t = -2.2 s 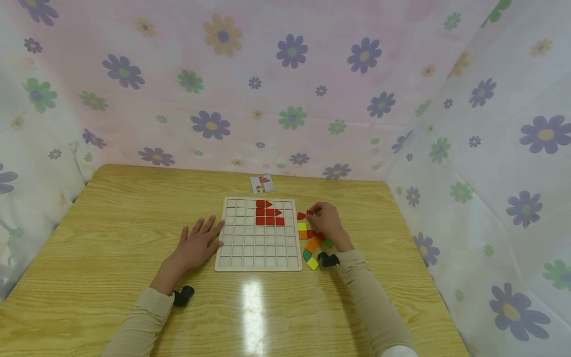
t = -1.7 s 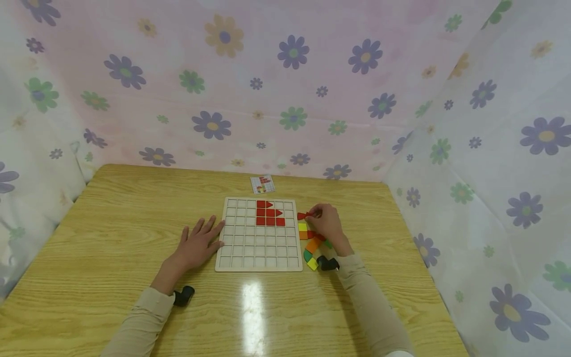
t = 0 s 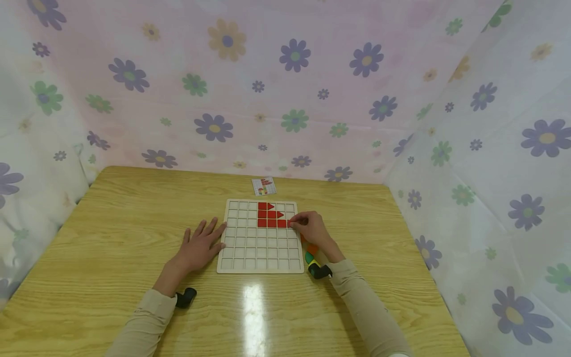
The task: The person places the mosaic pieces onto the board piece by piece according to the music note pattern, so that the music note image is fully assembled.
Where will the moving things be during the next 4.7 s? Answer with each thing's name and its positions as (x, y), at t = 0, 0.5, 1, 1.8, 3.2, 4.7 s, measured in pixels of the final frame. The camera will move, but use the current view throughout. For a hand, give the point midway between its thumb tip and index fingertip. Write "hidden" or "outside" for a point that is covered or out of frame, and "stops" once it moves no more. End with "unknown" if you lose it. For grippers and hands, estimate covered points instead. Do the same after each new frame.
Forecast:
orange square tile: (305, 237) (305, 237) (305, 237) (305, 237) (304, 237) (270, 236)
right hand: (295, 224) (294, 224) (294, 223) (310, 239) (309, 238) (277, 236)

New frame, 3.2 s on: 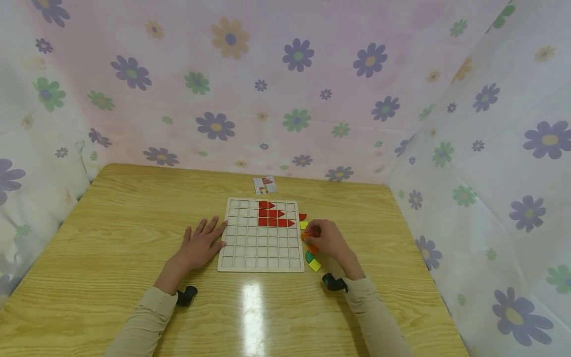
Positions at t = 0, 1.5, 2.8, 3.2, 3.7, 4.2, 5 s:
orange square tile: (305, 236) (271, 236) (262, 229) stops
right hand: (310, 237) (278, 235) (268, 229) (268, 229) (268, 230) (269, 230) (305, 229)

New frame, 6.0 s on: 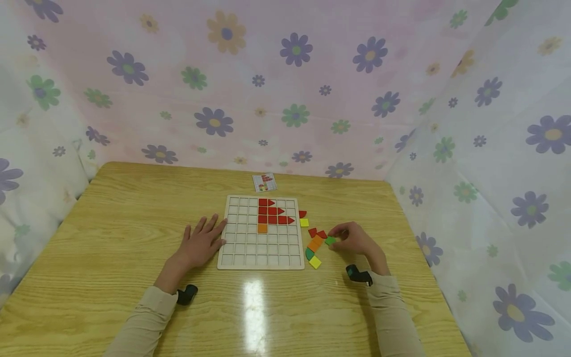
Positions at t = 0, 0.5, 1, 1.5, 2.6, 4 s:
light green square tile: (330, 240) (330, 232) (324, 232) (306, 236) (264, 239) (262, 238)
right hand: (335, 243) (336, 235) (331, 233) (313, 237) (272, 240) (270, 238)

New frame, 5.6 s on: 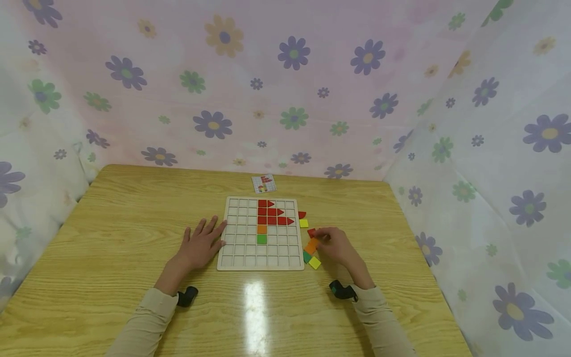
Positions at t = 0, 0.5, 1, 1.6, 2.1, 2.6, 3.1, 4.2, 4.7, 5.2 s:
orange square tile: (314, 242) (314, 242) (314, 242) (308, 246) (308, 246) (290, 248) (270, 256) (262, 249) stops
right hand: (320, 242) (321, 243) (320, 243) (313, 247) (313, 248) (294, 249) (275, 256) (267, 250) stops

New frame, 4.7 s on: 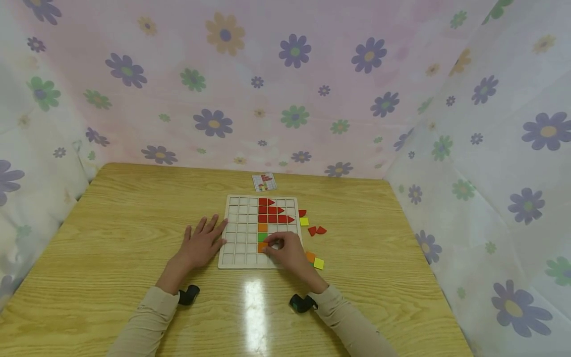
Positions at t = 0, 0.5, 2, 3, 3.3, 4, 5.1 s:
red quarter-circle tile: (312, 231) (312, 231) (312, 231) (313, 231) (307, 233) (306, 234) (266, 259)
right hand: (267, 248) (268, 248) (274, 242) (321, 232) (318, 235) (311, 236) (270, 262)

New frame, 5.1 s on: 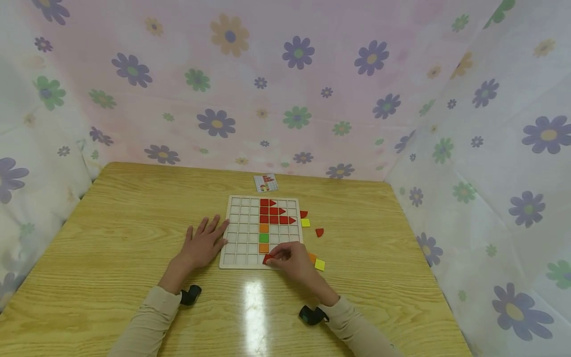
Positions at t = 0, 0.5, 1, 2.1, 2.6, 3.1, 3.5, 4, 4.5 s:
yellow square tile: (305, 222) (305, 222) (305, 222) (305, 222) (305, 223) (306, 231) (304, 233) (269, 260) (259, 263)
right hand: (272, 262) (270, 261) (268, 259) (301, 232) (312, 227) (313, 234) (307, 236) (276, 260) (265, 263)

